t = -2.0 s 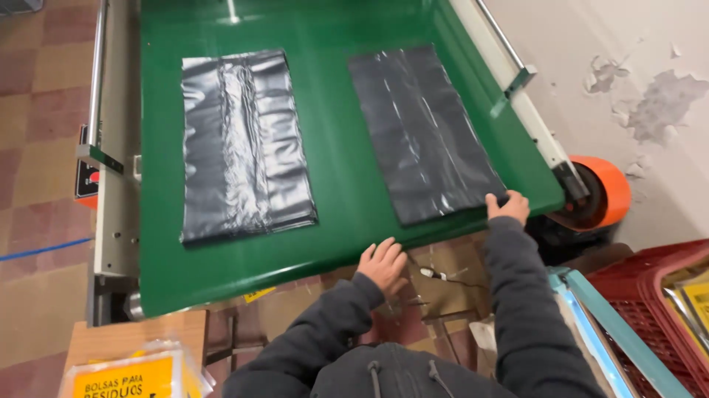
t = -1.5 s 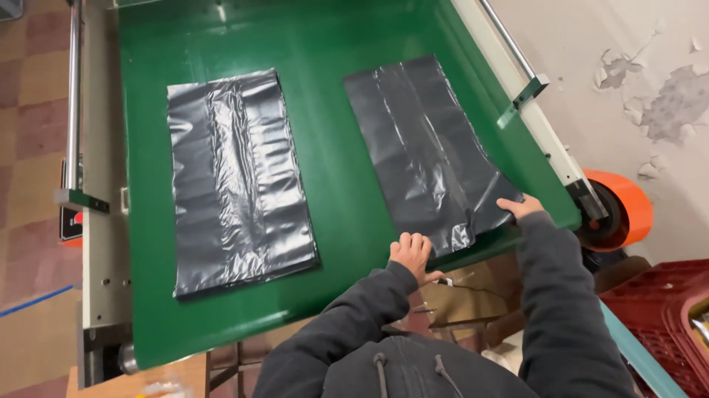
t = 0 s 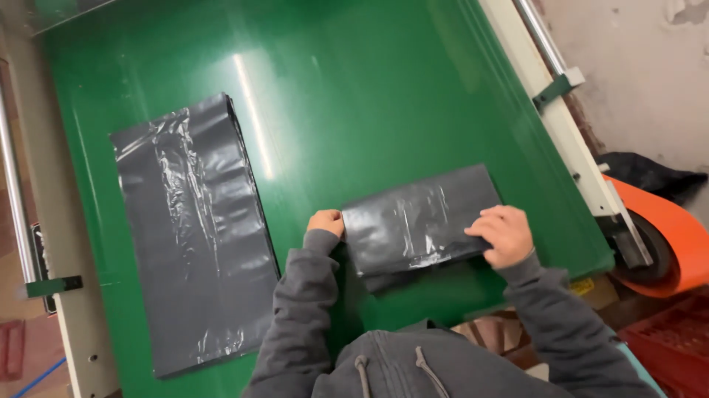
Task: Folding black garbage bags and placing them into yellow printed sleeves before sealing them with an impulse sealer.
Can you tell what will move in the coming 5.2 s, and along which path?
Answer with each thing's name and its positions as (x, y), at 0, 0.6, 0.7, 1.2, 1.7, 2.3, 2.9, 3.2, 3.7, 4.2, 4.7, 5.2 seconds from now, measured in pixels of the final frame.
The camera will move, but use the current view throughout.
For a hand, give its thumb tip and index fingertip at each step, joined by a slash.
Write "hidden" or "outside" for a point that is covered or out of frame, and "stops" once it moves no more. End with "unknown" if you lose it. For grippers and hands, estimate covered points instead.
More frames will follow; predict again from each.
stack of black garbage bags: (421, 224) (422, 230) (412, 232) (422, 254) (417, 266) (406, 255) stops
stack of black garbage bags: (197, 234) (197, 234) (197, 234) (197, 234) (197, 234) (190, 245) (241, 250) (256, 229) (251, 258) (241, 273) (298, 277) (271, 325)
left hand: (345, 218)/(343, 220) (422, 253)/(408, 211) (410, 271)/(389, 223) (396, 266)/(399, 277) (374, 257)/(357, 246) (260, 361)/(245, 333) (175, 295)/(175, 289) (187, 260)/(187, 266) (192, 261)/(190, 270) (207, 333)/(195, 321) (249, 273)/(265, 289) (221, 335)/(212, 331)
right hand: (482, 239)/(469, 227) (402, 220)/(409, 188) (420, 223)/(430, 186) (435, 303)/(425, 291) (462, 278)/(474, 274) (272, 292)/(288, 294) (331, 216)/(342, 234) (262, 158)/(256, 132) (253, 218)/(242, 214) (278, 304)/(254, 284) (334, 301)/(331, 295) (270, 302)/(267, 271)

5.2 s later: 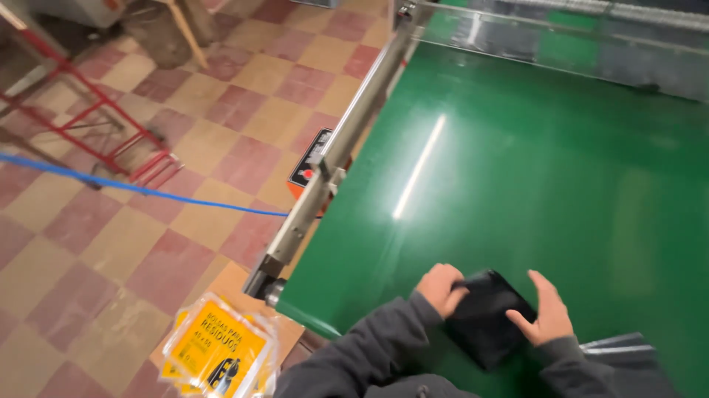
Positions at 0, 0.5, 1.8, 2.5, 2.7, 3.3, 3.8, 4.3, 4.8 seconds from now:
stack of black garbage bags: (487, 317) (458, 276) (475, 343) (417, 317) (415, 322) (405, 323) (431, 307) hidden hidden
yellow printed sleeve: (219, 348) (232, 287) (425, 226) (425, 224) (422, 226) (409, 245) (396, 274) (411, 238) (401, 237)
yellow printed sleeve: hidden hidden (212, 289) (212, 289) (212, 289) (212, 289) (212, 289) (212, 289) (212, 268)
left hand: (462, 289)/(457, 280) (277, 306)/(275, 305) (427, 265)/(425, 258) (443, 277)/(446, 266) (443, 277)/(448, 271) (370, 286)/(366, 281) (359, 301)/(352, 295) (257, 305)/(250, 296) (249, 294)/(246, 292)
right hand: (511, 301)/(539, 279) (468, 272)/(482, 275) (502, 345)/(502, 326) (436, 317)/(444, 308) (434, 308)/(446, 300) (441, 297)/(441, 303) (466, 305)/(461, 315) (486, 276)/(483, 283) unknown

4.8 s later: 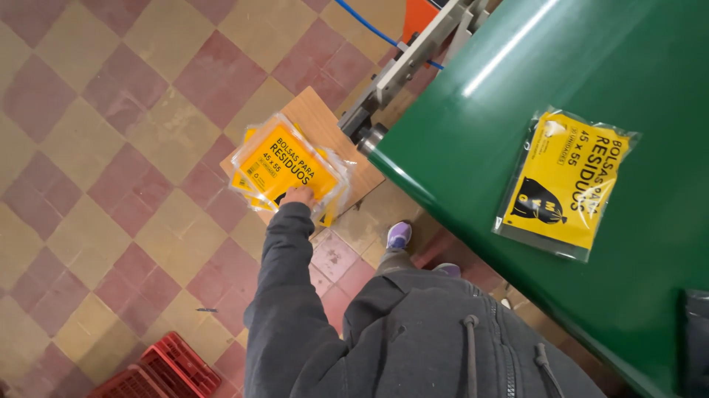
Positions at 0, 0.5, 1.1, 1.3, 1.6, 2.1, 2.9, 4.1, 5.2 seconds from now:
stack of black garbage bags: (697, 337) (698, 334) (655, 369) (622, 369) (621, 363) (592, 320) (563, 316) (595, 338) hidden
yellow printed sleeve: (285, 166) (322, 144) (690, 234) (703, 245) outside outside outside (669, 315) (533, 159)
left hand: (316, 197)/(312, 193) (342, 141)/(344, 141) (607, 277)/(609, 263) (602, 287)/(612, 273) (619, 278)/(620, 272) (649, 295)/(665, 291) (659, 293)/(669, 294) (546, 301)/(538, 305) (542, 178)/(551, 132)

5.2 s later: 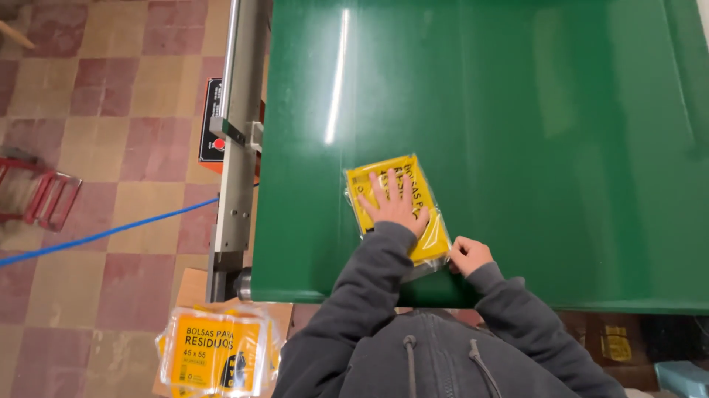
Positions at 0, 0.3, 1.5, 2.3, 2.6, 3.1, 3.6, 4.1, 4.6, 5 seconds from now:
yellow printed sleeve: (397, 212) (394, 196) outside outside outside outside outside outside outside outside
left hand: (424, 207)/(405, 172) (427, 212)/(404, 176) (614, 367)/(636, 345) outside (633, 395)/(620, 392) (637, 392)/(620, 385) (635, 392)/(618, 384) (630, 382)/(613, 375) outside/(638, 392) outside
right hand: (451, 250)/(456, 257) (447, 247)/(451, 249) (679, 367)/(695, 367) outside outside outside outside outside outside outside

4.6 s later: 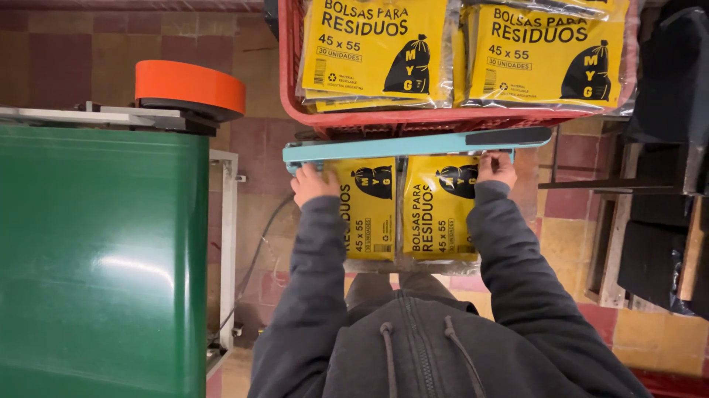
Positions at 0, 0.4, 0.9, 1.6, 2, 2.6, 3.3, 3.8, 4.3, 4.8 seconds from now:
yellow printed sleeve: (366, 210) (354, 199) stops
light blue impulse sealer: (414, 146) (414, 146) (419, 138) (412, 140) (406, 144) (402, 144) (398, 139) (390, 147) (388, 146) (387, 135)
left hand: (336, 169)/(324, 169) (453, 214)/(444, 171) (454, 206)/(447, 166) (453, 208)/(447, 167) (449, 206)/(446, 166) (379, 246)/(364, 210) (381, 228)/(365, 209) (386, 213)/(370, 179) (384, 213)/(366, 179) (382, 205)/(365, 170)
right hand: (487, 151)/(487, 154) (486, 150)/(490, 149) (460, 136)/(464, 130) (454, 136)/(453, 129) (452, 141)/(451, 136) (445, 140)/(451, 134) (439, 133)/(444, 125) (432, 140)/(436, 132) (427, 140)/(432, 132) (426, 130)/(431, 123)

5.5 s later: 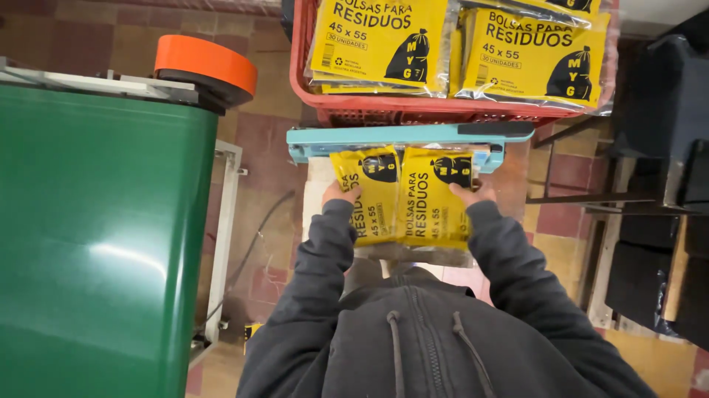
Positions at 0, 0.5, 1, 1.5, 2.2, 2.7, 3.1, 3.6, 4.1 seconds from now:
yellow printed sleeve: (436, 199) (484, 247) (364, 128) outside hidden hidden hidden hidden hidden
yellow printed sleeve: (368, 197) (389, 218) (297, 93) hidden hidden hidden hidden hidden hidden
left hand: (360, 188)/(350, 184) (366, 210)/(364, 193) (282, 198)/(269, 173) (226, 254)/(227, 240) (118, 300)/(83, 298) (126, 295)/(69, 288) (89, 300)/(64, 304) outside outside
right hand: (454, 186)/(470, 180) (504, 238)/(500, 219) (407, 118)/(416, 96) outside (151, 152)/(150, 135) (138, 141)/(156, 110) (60, 156)/(62, 125) outside outside

